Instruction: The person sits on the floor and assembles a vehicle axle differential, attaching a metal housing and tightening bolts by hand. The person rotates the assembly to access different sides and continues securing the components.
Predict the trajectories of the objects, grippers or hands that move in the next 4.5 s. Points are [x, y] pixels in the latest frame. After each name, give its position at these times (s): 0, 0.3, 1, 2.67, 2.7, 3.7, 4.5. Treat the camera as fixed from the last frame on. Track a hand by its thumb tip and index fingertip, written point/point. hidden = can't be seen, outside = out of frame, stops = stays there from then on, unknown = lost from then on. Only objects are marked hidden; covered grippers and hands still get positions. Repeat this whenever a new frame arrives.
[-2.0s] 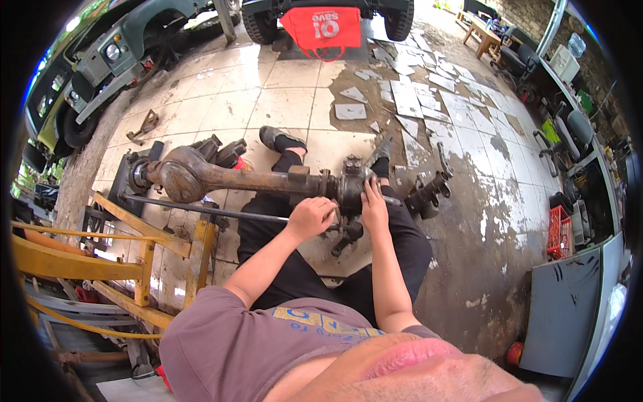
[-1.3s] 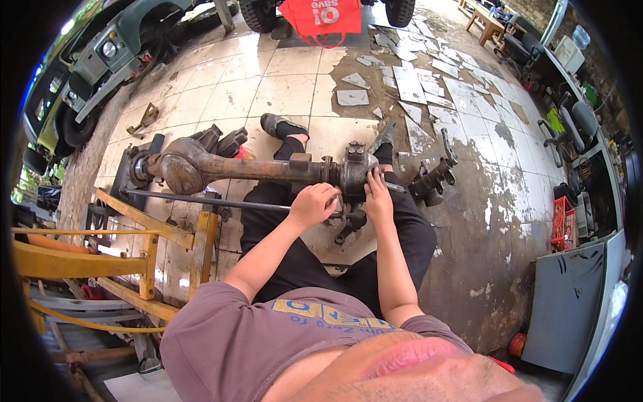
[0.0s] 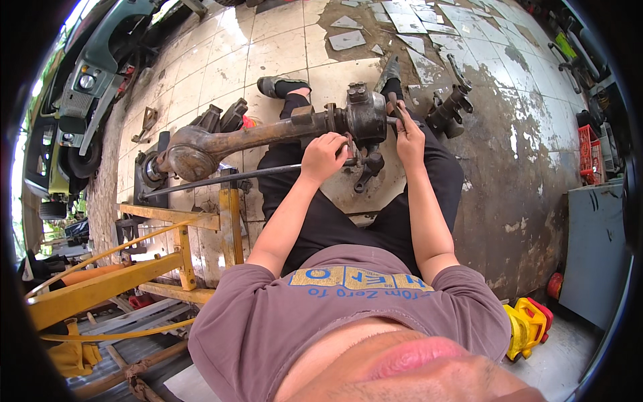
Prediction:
folded dark sandpaper strip: [394, 106] [391, 108] [384, 110] [385, 116] [386, 117] [384, 114] [382, 111]
right hand: [396, 120]/[396, 106] [395, 123]/[395, 110] [379, 124]/[380, 111] [383, 130]/[383, 120] [382, 128]/[383, 117] stops

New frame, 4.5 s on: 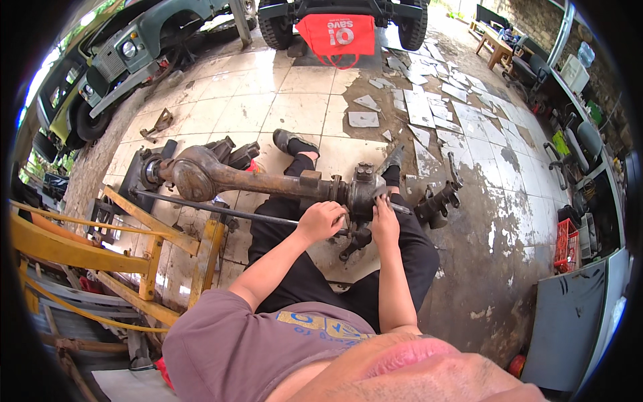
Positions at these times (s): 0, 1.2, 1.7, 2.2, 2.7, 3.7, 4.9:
right hand: [376, 207]/[379, 196] [377, 206]/[380, 196] [377, 206]/[379, 196] [376, 208]/[377, 198] [386, 204]/[388, 195] stops

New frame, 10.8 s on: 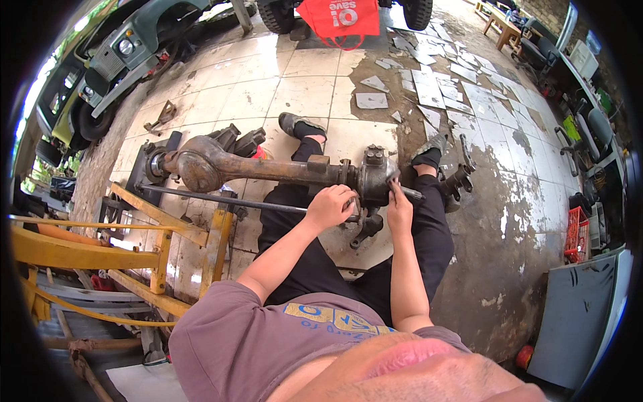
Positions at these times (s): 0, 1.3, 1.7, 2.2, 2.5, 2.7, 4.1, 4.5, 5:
folded dark sandpaper strip: [393, 181] [393, 185] [395, 177] [394, 184] [398, 187] [406, 178] [395, 188] [394, 182] [392, 182]
right hand: [391, 194]/[394, 182] [390, 197]/[391, 185] [392, 193]/[394, 180] [392, 194]/[393, 181] [398, 195]/[401, 182] [402, 193]/[405, 178] [395, 198]/[396, 183] [394, 200]/[394, 195] [389, 195]/[392, 183]

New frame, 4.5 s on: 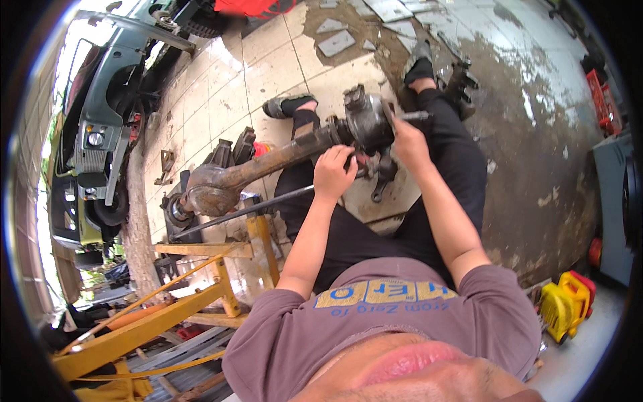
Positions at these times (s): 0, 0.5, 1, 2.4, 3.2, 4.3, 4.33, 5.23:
right hand: [398, 131]/[396, 126] [390, 130]/[387, 116] [390, 132]/[386, 117] [387, 130]/[384, 115] [391, 128]/[390, 113] stops

